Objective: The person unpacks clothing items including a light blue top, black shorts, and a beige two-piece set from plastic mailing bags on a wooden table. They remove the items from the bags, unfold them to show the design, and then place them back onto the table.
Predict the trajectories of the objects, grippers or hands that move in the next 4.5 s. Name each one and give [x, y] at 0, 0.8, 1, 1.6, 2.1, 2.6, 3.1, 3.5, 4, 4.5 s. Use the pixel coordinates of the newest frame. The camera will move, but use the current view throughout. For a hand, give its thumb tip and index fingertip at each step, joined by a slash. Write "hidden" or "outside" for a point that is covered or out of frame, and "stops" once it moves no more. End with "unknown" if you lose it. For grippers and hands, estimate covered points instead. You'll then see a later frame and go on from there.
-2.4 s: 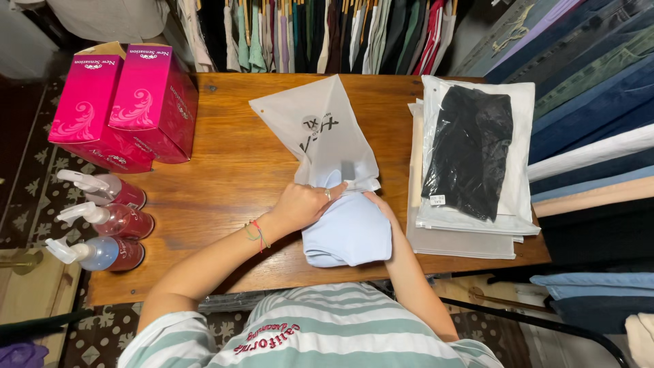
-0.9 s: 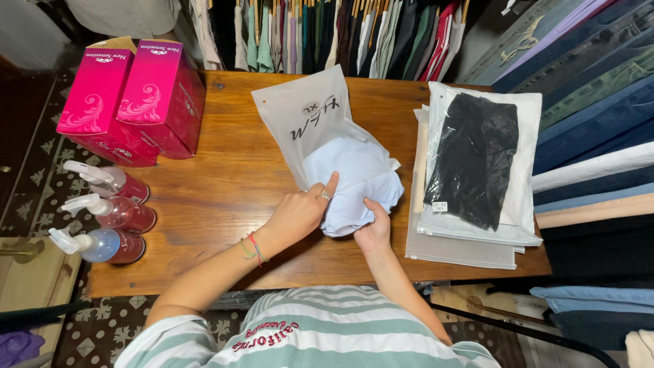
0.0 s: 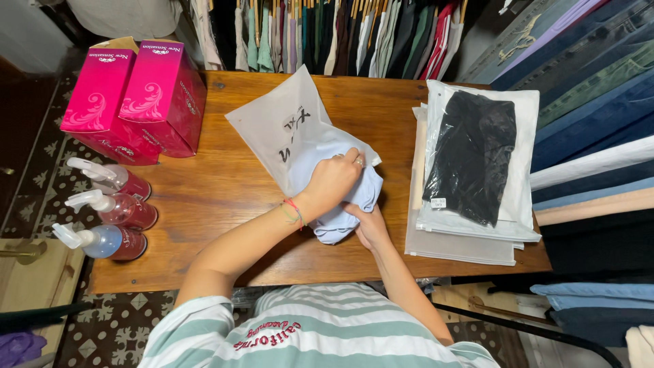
light blue top: [337, 189] [333, 146] [338, 132] [323, 135] [317, 139] [317, 139] [319, 141] [321, 130] stops
frosted HLM zip bag for blue top: [296, 133] [334, 153] [335, 143] [322, 146] [316, 146] [312, 147] [319, 146] [326, 152] stops
left hand: [353, 171]/[357, 168] [367, 237]/[365, 237] [357, 225]/[354, 226] [346, 231]/[363, 213] [331, 225]/[341, 201] [372, 230]/[366, 221] [323, 216]/[318, 215] [282, 222]/[275, 223] [339, 149]/[337, 122] [333, 140]/[325, 113]
right hand: [341, 208]/[351, 184] [361, 180]/[350, 172] [353, 175]/[343, 167] [330, 188]/[334, 172] [375, 238]/[368, 222] [371, 222]/[369, 221] [398, 208]/[391, 212] [394, 212]/[394, 214] [331, 145]/[340, 120] [342, 153]/[352, 126]

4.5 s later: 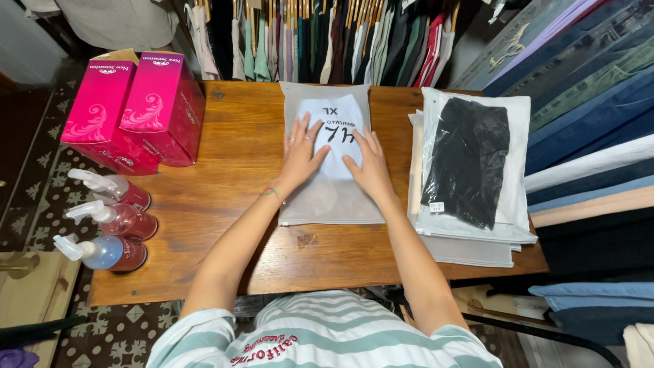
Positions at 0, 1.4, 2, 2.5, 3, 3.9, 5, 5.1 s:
frosted HLM zip bag for blue top: [330, 155] [330, 155] [330, 155] [330, 155] [358, 220] [367, 221] [460, 219] [460, 219]
clear bag of black and white garments: [473, 164] [449, 122] [336, 142] [336, 143] [334, 143] [348, 144] [393, 154] [393, 154]
frosted HLM zip bag with beige set: [465, 252] [465, 252] [465, 252] [450, 188] [441, 184] [457, 178] [361, 157] [341, 155]
beige garment: hidden hidden [451, 176] [445, 177] [438, 171] [448, 165] [346, 163] [326, 154]
left hand: [334, 148]/[326, 121] [323, 133]/[307, 126] [321, 130]/[305, 129] [319, 137]/[303, 132] [320, 137]/[305, 134] [346, 149]/[323, 133] [329, 146]/[330, 138] [314, 140]/[306, 128]
right hand: [343, 160]/[353, 133] [459, 111]/[464, 106] [362, 142]/[388, 121] [456, 179]/[511, 176] [446, 181]/[484, 188] [480, 153]/[495, 139] [391, 139]/[406, 121] [369, 149]/[380, 136]

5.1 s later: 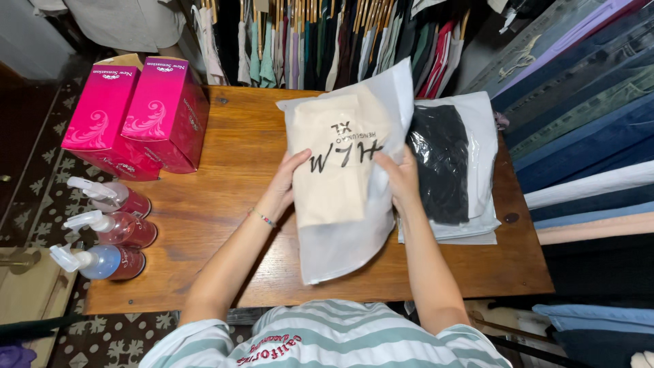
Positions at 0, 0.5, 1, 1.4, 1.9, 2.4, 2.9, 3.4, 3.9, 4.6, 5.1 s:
frosted HLM zip bag with beige set: [345, 169] [331, 182] [440, 155] [453, 161] stops
clear bag with white backing for shorts: hidden hidden [349, 189] [349, 189] [349, 189] [342, 186] [330, 180] [328, 179] [328, 181] [329, 189] [316, 184]
black drawstring shorts: hidden hidden [318, 164] [318, 164] [318, 164] [318, 164] [318, 164] [318, 164] [318, 164] [315, 170] [337, 264]
beige garment: [329, 164] [319, 172] [428, 137] [440, 147] stops
left hand: [317, 149]/[310, 137] [311, 160]/[299, 143] [383, 120]/[392, 112] [359, 185]/[353, 166] [338, 199]/[336, 179] [293, 237]/[290, 235] [277, 238]/[271, 241] [310, 244]/[311, 239] [322, 223]/[321, 222] [324, 138]/[322, 124] [320, 159]/[311, 137]
right hand: [373, 161]/[385, 148] [356, 186]/[367, 179] [467, 137]/[492, 132] [473, 148]/[497, 138] [356, 234]/[351, 230] [289, 246]/[291, 237] [330, 241]/[331, 240] [386, 246]/[383, 240] [335, 247]/[327, 244] [318, 207]/[300, 191] [383, 261]/[373, 234]

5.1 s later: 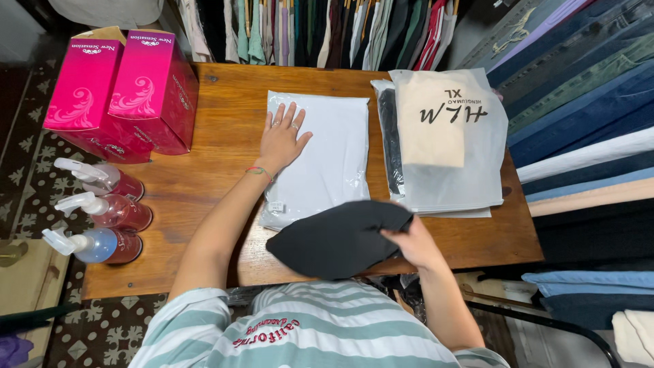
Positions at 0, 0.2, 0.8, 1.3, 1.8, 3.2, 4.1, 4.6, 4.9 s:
frosted HLM zip bag with beige set: [448, 138] [448, 138] [450, 140] [466, 133] [454, 136] stops
clear bag with white backing for shorts: [317, 158] [316, 140] stops
black drawstring shorts: [339, 239] [319, 206] [310, 182] [310, 182] [310, 182] [342, 217] [341, 186] [333, 192] [333, 192]
beige garment: [432, 123] [432, 123] [432, 121] [449, 117] [440, 123] stops
left hand: [317, 135]/[307, 113] [308, 120]/[314, 116] [317, 208]/[327, 169] [316, 206]/[326, 168] [315, 198]/[329, 167] [348, 193]/[332, 131] [243, 106]/[230, 83] [300, 128]/[295, 110] [337, 111]/[329, 101]
right hand: [383, 235]/[373, 209] [376, 184]/[373, 178] [390, 146]/[416, 115] [408, 149]/[430, 109] [392, 147]/[414, 111] [348, 176]/[355, 163] [454, 119]/[464, 101] [318, 210]/[324, 170] [304, 209]/[307, 169]

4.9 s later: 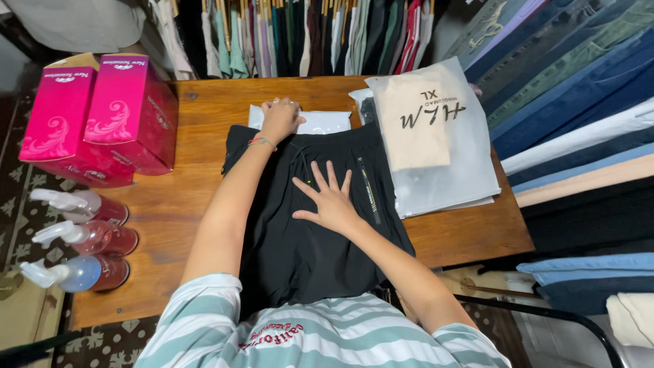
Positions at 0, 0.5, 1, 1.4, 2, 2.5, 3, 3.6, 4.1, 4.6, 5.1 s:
frosted HLM zip bag with beige set: [432, 136] [432, 136] [430, 132] [432, 122] [322, 131] [312, 140] [311, 145] stops
beige garment: [415, 125] [415, 125] [413, 123] [417, 111] [303, 124] [293, 131] stops
left hand: [316, 121]/[308, 111] [307, 87]/[301, 90] [355, 231]/[357, 191] [361, 204]/[355, 177] [304, 128]/[290, 116] [289, 213]/[292, 217] [279, 208]/[272, 231] [292, 212]/[280, 193] [310, 222]/[305, 222] [322, 220]/[312, 221] [327, 213]/[329, 206]
right hand: [289, 221]/[289, 180] [292, 195]/[293, 156] [433, 135]/[484, 117] [461, 83]/[458, 74] [362, 129]/[377, 100] [286, 239]/[285, 222] [302, 216]/[304, 214] [370, 211]/[370, 209] [370, 211]/[367, 208] [363, 218]/[364, 214] [369, 213]/[367, 213]

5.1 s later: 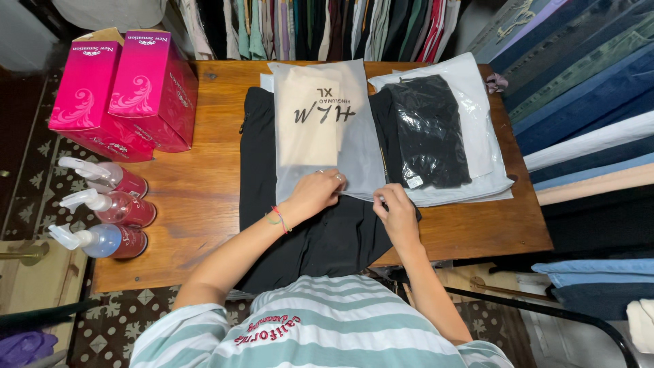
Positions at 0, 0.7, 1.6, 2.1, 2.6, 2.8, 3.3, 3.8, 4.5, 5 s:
frosted HLM zip bag with beige set: [326, 131] [327, 130] [327, 134] [324, 134] [311, 129] stops
beige garment: [311, 120] [311, 120] [310, 125] [316, 211] [372, 188] [360, 175] [336, 195] [354, 197] [363, 209] [361, 223]
left hand: [338, 200]/[340, 193] [330, 182]/[332, 182] [286, 71]/[284, 54] [278, 82]/[282, 60] [343, 182]/[350, 150] [354, 205]/[360, 165] [312, 161]/[311, 141] [358, 217]/[341, 149] [315, 184]/[321, 148] [326, 213]/[355, 175]
right hand: [380, 202]/[378, 201] [365, 204]/[364, 197] [314, 154]/[293, 131] [356, 237]/[322, 225] [405, 175]/[399, 166] [379, 177]/[378, 177] [403, 171]/[413, 160] [394, 172]/[373, 161] [394, 183]/[388, 175] [356, 223]/[366, 171]

